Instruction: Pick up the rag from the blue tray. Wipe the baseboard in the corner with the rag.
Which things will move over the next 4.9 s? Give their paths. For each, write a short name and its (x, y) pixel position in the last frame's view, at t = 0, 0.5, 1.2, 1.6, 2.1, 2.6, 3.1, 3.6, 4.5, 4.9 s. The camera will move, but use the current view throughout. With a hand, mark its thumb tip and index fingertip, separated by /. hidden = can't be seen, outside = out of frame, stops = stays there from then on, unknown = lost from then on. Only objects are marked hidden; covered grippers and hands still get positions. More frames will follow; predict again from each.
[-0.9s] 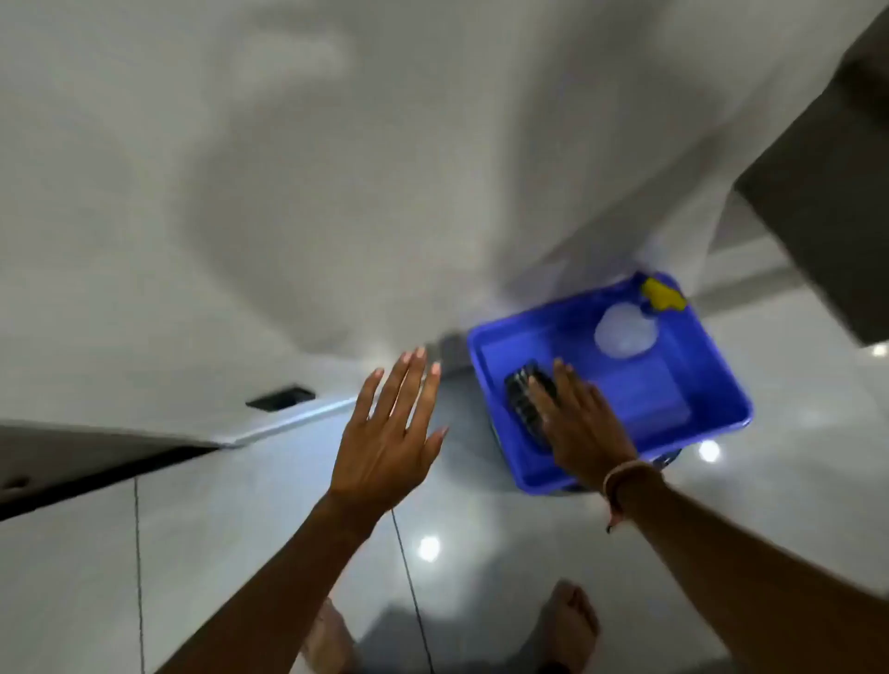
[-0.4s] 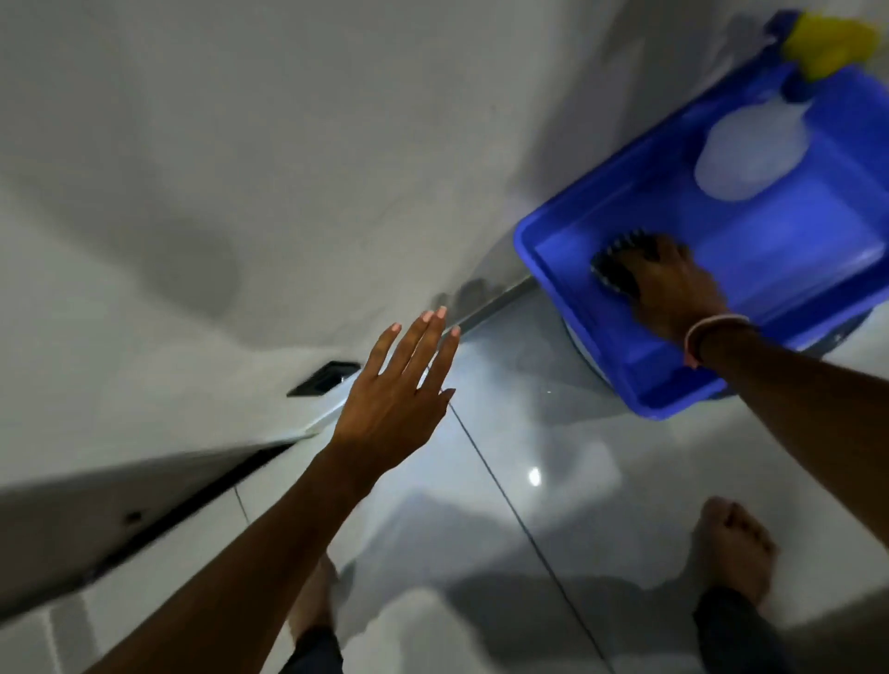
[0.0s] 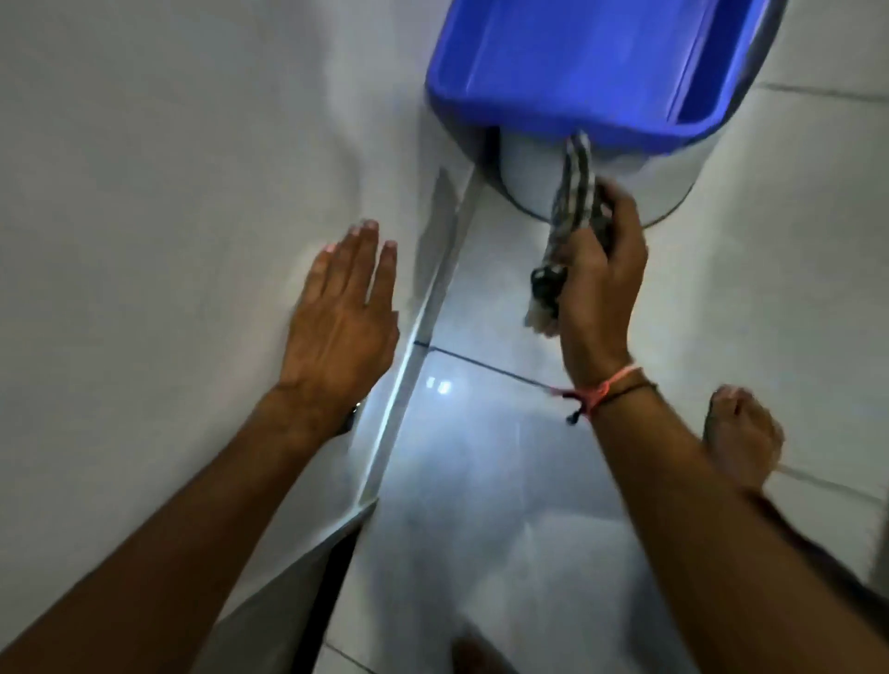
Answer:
checkered gray and black rag: (569, 236) (447, 321) (429, 320) (430, 318) (428, 322) (418, 356) (390, 444) (402, 394) (381, 459) (409, 372)
left hand: (383, 305)/(376, 233) (401, 303)/(418, 261) (407, 297)/(423, 244) (408, 292)/(421, 241) (406, 293)/(425, 243) (377, 336)/(381, 287) (382, 392)/(359, 340) (380, 391)/(364, 339) (374, 390)/(362, 341) (371, 402)/(357, 357)
right hand: (572, 235)/(579, 188) (450, 331)/(444, 314) (417, 329)/(437, 310) (412, 324)/(439, 304) (406, 332)/(444, 309) (401, 363)/(434, 332) (367, 459)/(399, 415) (380, 409)/(415, 375) (353, 481)/(391, 438) (391, 377)/(421, 353)

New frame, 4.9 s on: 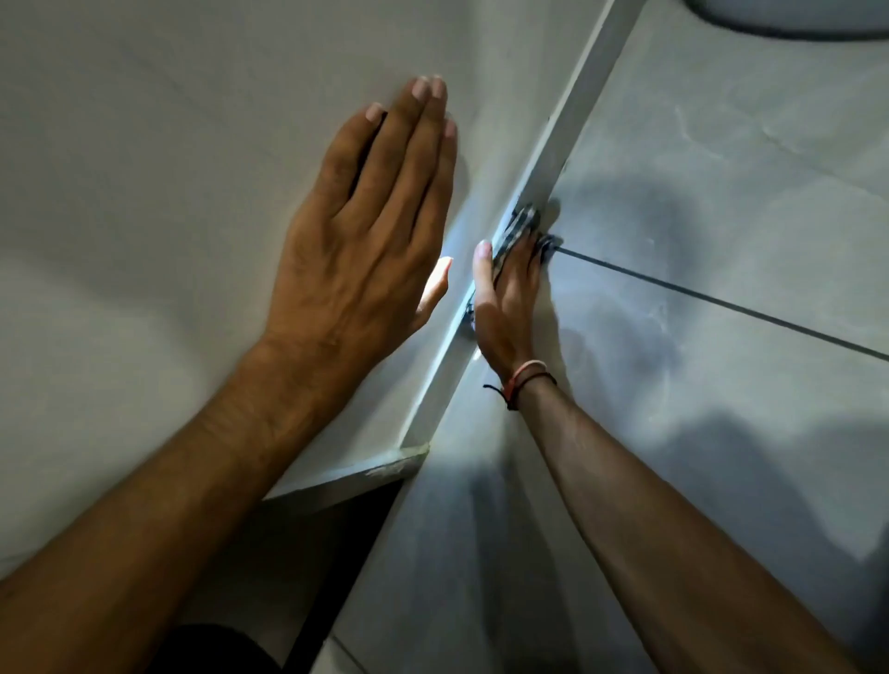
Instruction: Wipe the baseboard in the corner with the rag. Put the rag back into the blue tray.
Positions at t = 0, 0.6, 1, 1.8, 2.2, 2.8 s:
checkered gray and black rag: (508, 250) (483, 323) (500, 280) (528, 237) outside outside
left hand: (450, 216)/(434, 95) (450, 214)/(432, 84) (450, 222)/(436, 85) (478, 237)/(430, 121) outside outside
right hand: (481, 246)/(529, 228) (439, 335)/(494, 289) (473, 261)/(517, 242) (543, 221)/(531, 200) outside outside

